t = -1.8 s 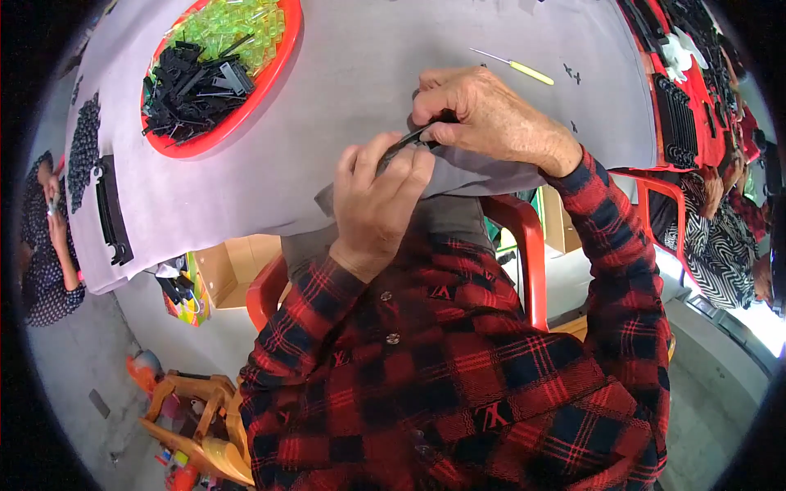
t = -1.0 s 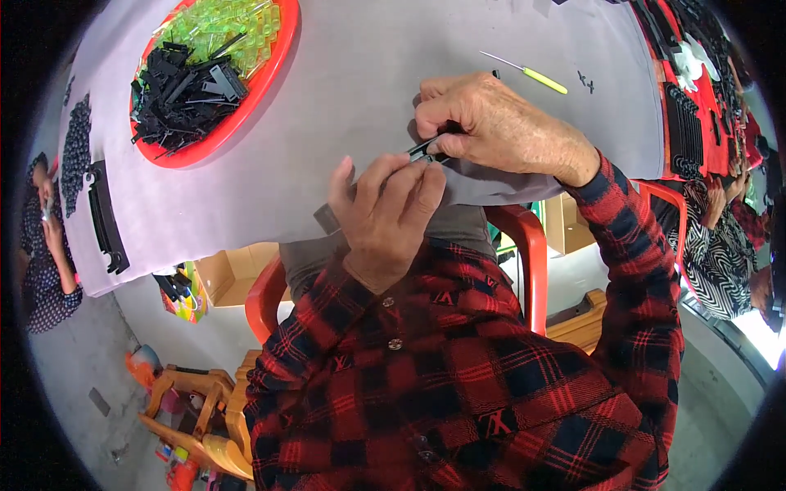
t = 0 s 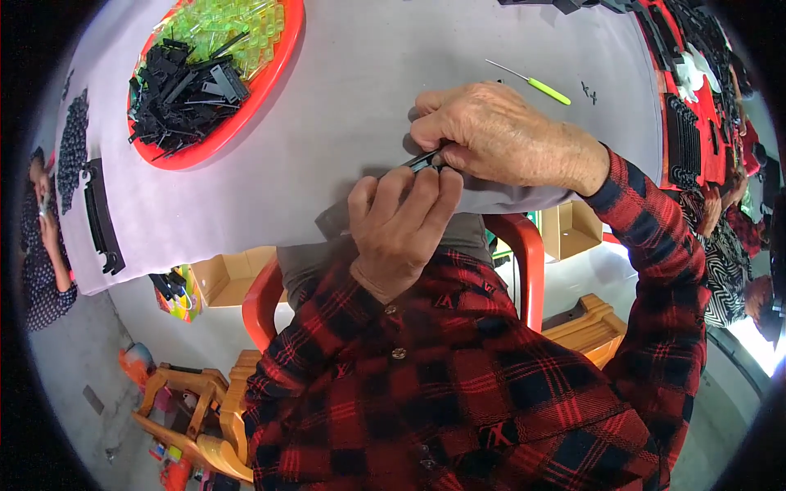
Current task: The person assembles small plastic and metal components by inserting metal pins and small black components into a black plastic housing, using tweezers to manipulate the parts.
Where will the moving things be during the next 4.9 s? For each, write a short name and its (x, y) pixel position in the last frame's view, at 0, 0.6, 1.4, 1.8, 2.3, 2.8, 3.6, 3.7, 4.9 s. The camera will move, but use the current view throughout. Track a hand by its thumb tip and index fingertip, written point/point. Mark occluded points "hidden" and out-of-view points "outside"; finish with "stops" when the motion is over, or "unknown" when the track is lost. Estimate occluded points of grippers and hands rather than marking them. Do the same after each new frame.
long black plastic housing: (413, 163) (409, 165) (405, 164) (404, 164) (401, 171) (405, 172) (401, 174) (398, 175) (409, 166)
left hand: (436, 198)/(449, 174) (438, 189)/(449, 174) (441, 192)/(452, 166) (438, 189)/(453, 167) (407, 189)/(425, 166) (410, 188)/(429, 168) (420, 188)/(427, 169) (420, 187)/(426, 168) (423, 195)/(427, 170)
right hand: (450, 149)/(449, 145) (446, 156)/(445, 145) (448, 159)/(433, 148) (445, 157)/(430, 147) (437, 149)/(430, 142) (439, 157)/(427, 148) (444, 172)/(427, 154) (443, 173)/(427, 155) (453, 160)/(432, 149)

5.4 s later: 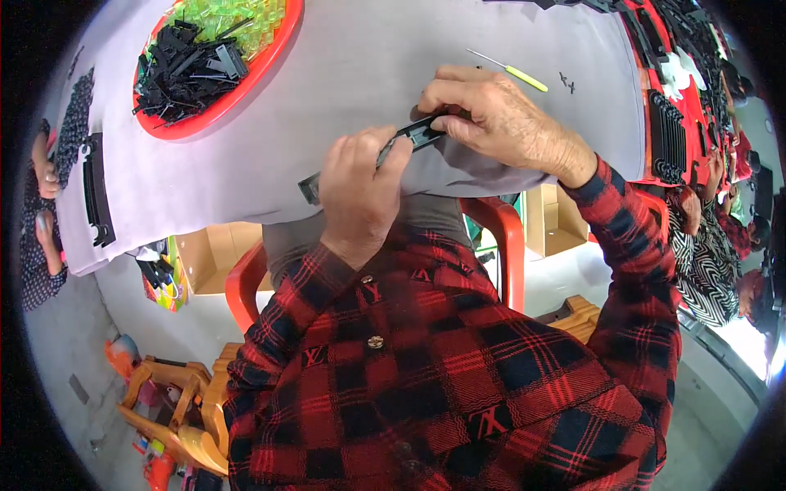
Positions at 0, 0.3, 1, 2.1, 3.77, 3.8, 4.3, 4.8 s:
right hand: (448, 120)/(437, 113) (454, 129)/(451, 123) (442, 160)/(423, 132) (428, 134)/(443, 117) (428, 125)/(437, 111) (428, 125)/(437, 110) (432, 122)/(435, 112) (432, 121)/(429, 112)

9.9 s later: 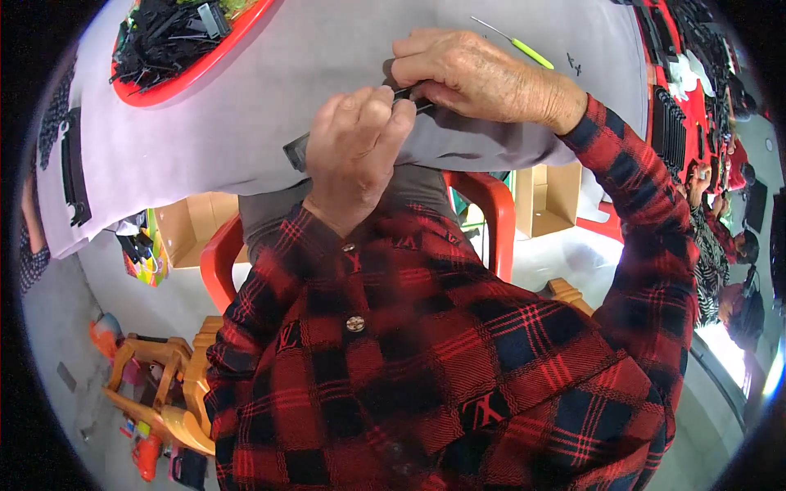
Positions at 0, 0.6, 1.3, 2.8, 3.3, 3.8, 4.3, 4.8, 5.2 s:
long black plastic housing: (386, 108) (380, 105) (380, 160) (384, 138) (384, 140) (380, 136) (372, 122) (362, 121) (367, 131)
left hand: (391, 125)/(406, 102) (381, 122)/(386, 95) (392, 187)/(400, 115) (370, 167)/(398, 89) (372, 164)/(399, 93) (366, 156)/(398, 104) (371, 153)/(375, 83) (357, 138)/(362, 87) (358, 136)/(366, 99)
right hand: (422, 92)/(415, 80) (404, 90)/(408, 84) (402, 157)/(381, 136) (429, 166)/(394, 114) (428, 165)/(390, 115) (426, 168)/(383, 114) (404, 143)/(415, 87) (372, 129)/(387, 103) (394, 118)/(384, 105)

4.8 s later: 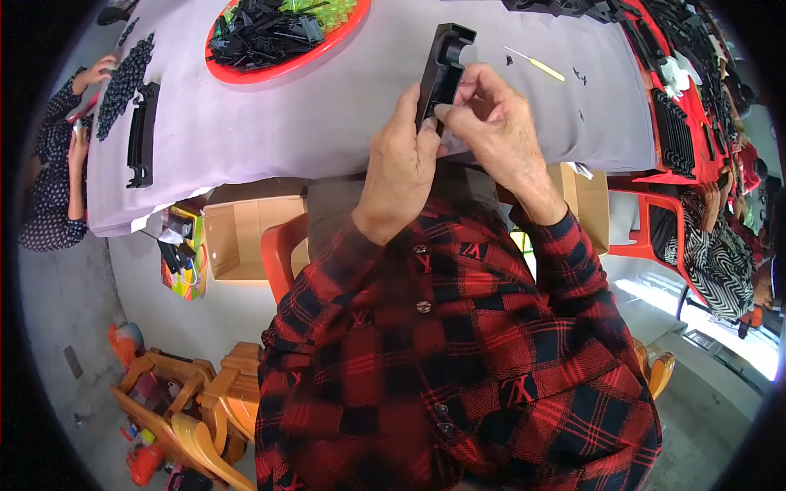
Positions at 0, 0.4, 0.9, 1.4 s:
left hand: (430, 118)/(432, 83) (429, 118)/(433, 95) (434, 129)/(428, 102) (425, 121)/(424, 98)
right hand: (443, 108)/(451, 94) (459, 99)/(450, 94) (454, 118)/(447, 98) (450, 106)/(464, 84)

